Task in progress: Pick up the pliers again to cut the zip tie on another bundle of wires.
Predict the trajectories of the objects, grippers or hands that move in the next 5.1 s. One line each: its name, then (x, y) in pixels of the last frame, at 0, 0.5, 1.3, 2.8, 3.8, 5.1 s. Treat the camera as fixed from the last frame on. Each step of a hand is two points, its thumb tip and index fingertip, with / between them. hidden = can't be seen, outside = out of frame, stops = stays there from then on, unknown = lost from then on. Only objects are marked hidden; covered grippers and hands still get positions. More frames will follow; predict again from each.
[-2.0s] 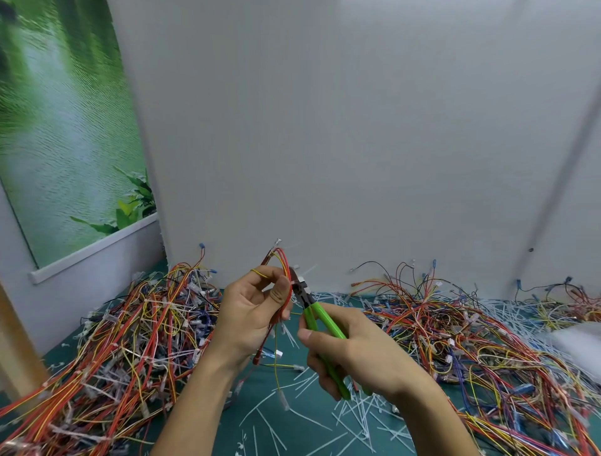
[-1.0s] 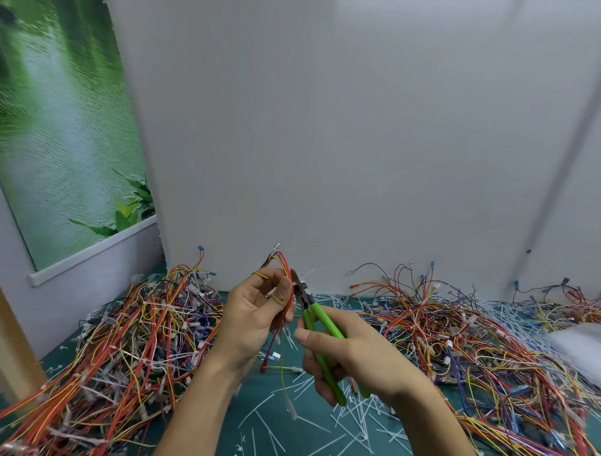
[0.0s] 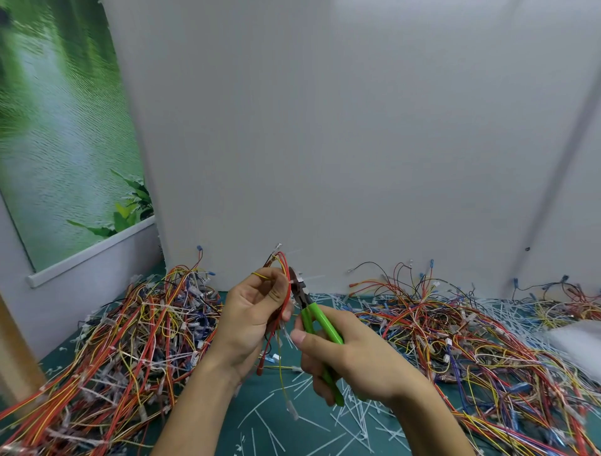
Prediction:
left hand: (292, 281)/(289, 283) (285, 278)/(288, 279) (281, 272)/(287, 278) (286, 277)/(286, 283) (285, 272)/(290, 280) (280, 271)/(284, 281)
right hand: (292, 335)/(303, 341) (293, 328)/(300, 338) (288, 331)/(292, 334) (282, 345)/(285, 338) (282, 335)/(291, 337) (298, 334)/(281, 336)

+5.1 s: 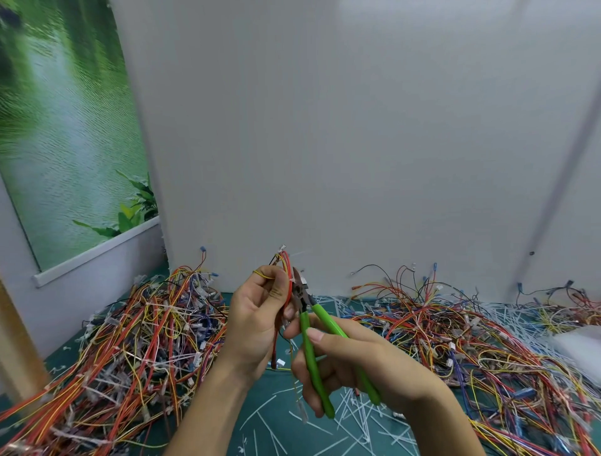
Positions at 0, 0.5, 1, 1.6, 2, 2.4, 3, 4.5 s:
green-handled cutting pliers: (310, 310) (304, 305) (451, 283) (375, 277) (377, 287) (376, 273) (398, 270) (354, 276)
red and yellow wire bundle: (285, 291) (276, 289) (279, 296) (300, 335) (306, 327) (310, 320) (313, 293) (304, 350)
left hand: (285, 273)/(288, 283) (271, 268)/(274, 276) (280, 273)/(282, 274) (311, 324)/(332, 301) (302, 319)/(311, 327) (307, 320)/(309, 319) (238, 272)/(258, 289) (316, 301)/(318, 284)
right hand: (302, 336)/(285, 338) (294, 318)/(291, 331) (422, 269)/(420, 241) (372, 271)/(346, 265) (368, 283)/(344, 294) (368, 275)/(334, 273) (398, 268)/(364, 259) (324, 295)/(328, 288)

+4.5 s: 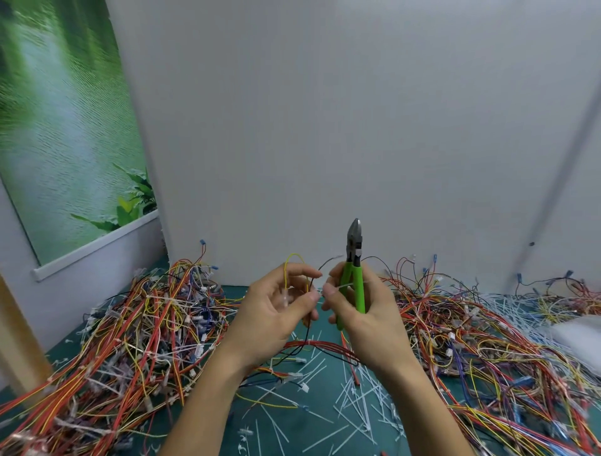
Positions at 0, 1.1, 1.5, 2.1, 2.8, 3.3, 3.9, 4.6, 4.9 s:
green-handled cutting pliers: (354, 267) (362, 267) (328, 295) (329, 306) (323, 298) (319, 297) (341, 276) (337, 307) (371, 262)
red and yellow wire bundle: (305, 340) (303, 340) (290, 325) (280, 316) (290, 325) (291, 326) (285, 334) (257, 311) (302, 296)
left hand: (316, 292)/(318, 275) (311, 301)/(313, 296) (280, 269)/(283, 262) (264, 257)/(268, 247) (289, 266)/(291, 257) (294, 273)/(292, 266) (296, 274)/(294, 272) (213, 258)/(215, 253) (284, 274)/(262, 265)
right hand: (325, 286)/(328, 279) (328, 283)/(337, 272) (320, 312)/(307, 298) (322, 329)/(304, 314) (314, 317)/(301, 310) (307, 313)/(300, 309) (324, 285)/(324, 300) (323, 342)/(325, 334) (344, 291)/(343, 276)

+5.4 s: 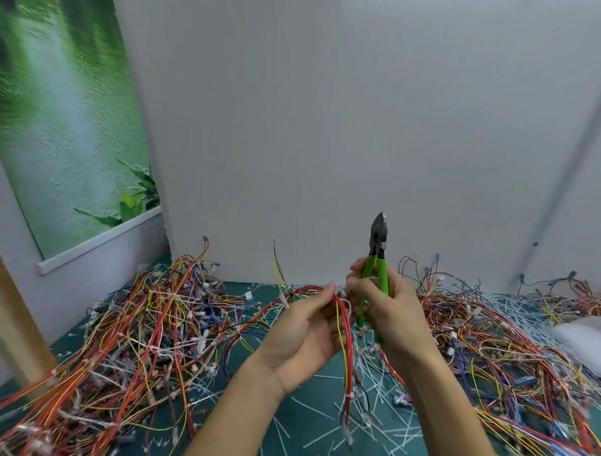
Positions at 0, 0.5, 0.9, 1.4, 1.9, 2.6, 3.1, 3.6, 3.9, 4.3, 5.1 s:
green-handled cutting pliers: (377, 260) (377, 260) (378, 261) (344, 305) (342, 306) (398, 258) (334, 293) (358, 269) (361, 271) (364, 265) (364, 267)
red and yellow wire bundle: (319, 290) (323, 287) (317, 282) (287, 266) (292, 269) (294, 273) (302, 319) (305, 277) (309, 278) (311, 282) (313, 282)
left hand: (341, 286)/(357, 297) (340, 284)/(352, 294) (332, 282)/(336, 283) (302, 275)/(305, 261) (314, 278)/(316, 261) (321, 294)/(327, 279) (343, 369)/(345, 374) (310, 274)/(323, 261) (323, 280)/(327, 253) (331, 284)/(346, 266) (337, 286)/(345, 274)
right hand: (347, 284)/(348, 270) (346, 285)/(350, 270) (348, 283)/(352, 271) (340, 325)/(328, 323) (334, 324)/(341, 336) (379, 257)/(371, 274) (311, 325)/(309, 313) (328, 301)/(329, 283) (339, 288)/(332, 282) (330, 286)/(333, 277) (338, 281)/(341, 274)

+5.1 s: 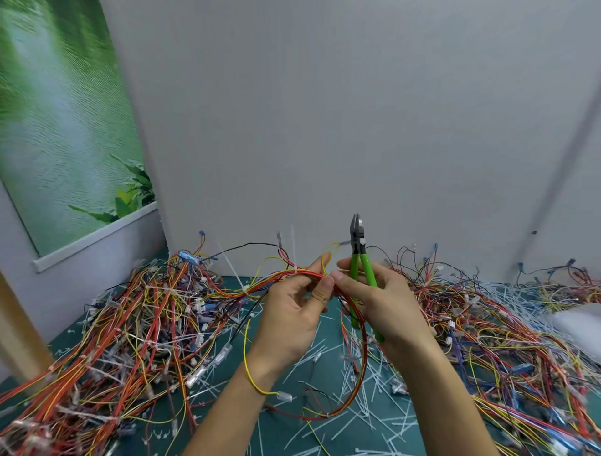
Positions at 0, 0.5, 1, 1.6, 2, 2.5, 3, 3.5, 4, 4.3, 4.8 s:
green-handled cutting pliers: (360, 258) (368, 259) (373, 258) (371, 260) (370, 263) (373, 263) (390, 254) (434, 251) (337, 302) (334, 305) (333, 310)
red and yellow wire bundle: (308, 274) (316, 280) (316, 287) (306, 273) (303, 274) (304, 272) (310, 275) (285, 265) (265, 251) stops
left hand: (332, 277)/(340, 265) (341, 286)/(347, 284) (336, 285)/(339, 264) (328, 277)/(334, 261) (325, 280)/(330, 265) (320, 278)/(327, 262) (329, 282)/(340, 269) (283, 259)/(297, 246) (279, 257)/(288, 237) (284, 265)/(298, 245) (285, 268)/(300, 248)
right hand: (333, 273)/(337, 265) (338, 279)/(340, 269) (340, 273)/(338, 268) (337, 272)/(339, 265) (333, 278)/(343, 267) (341, 278)/(346, 269) (350, 268)/(361, 259) (397, 263)/(402, 249) (332, 325)/(315, 321) (328, 328)/(312, 329) (330, 338)/(313, 339)

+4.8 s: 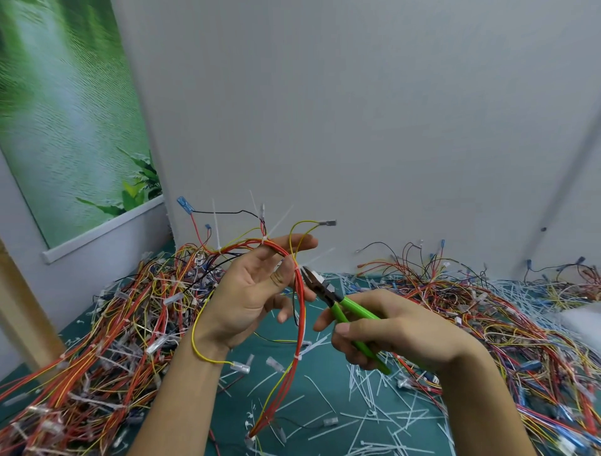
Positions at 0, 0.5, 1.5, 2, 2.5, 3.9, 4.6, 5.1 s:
green-handled cutting pliers: (341, 304) (336, 299) (326, 288) (327, 292) (332, 292) (355, 308) (335, 295) (329, 292)
red and yellow wire bundle: (277, 246) (277, 246) (281, 244) (281, 245) (283, 245) (310, 265) (291, 261) (290, 258)
left hand: (294, 261)/(308, 242) (294, 261)/(298, 252) (301, 255)/(300, 258) (298, 257)/(308, 244) (304, 255)/(304, 250) (337, 282)/(333, 289) (304, 266)/(310, 280) (300, 262)/(314, 272)
right hand: (338, 331)/(320, 332) (328, 321)/(318, 331) (308, 305)/(315, 318) (308, 312)/(304, 321) (313, 315)/(329, 332) (335, 332)/(318, 330) (314, 303)/(310, 321) (310, 297)/(317, 326)

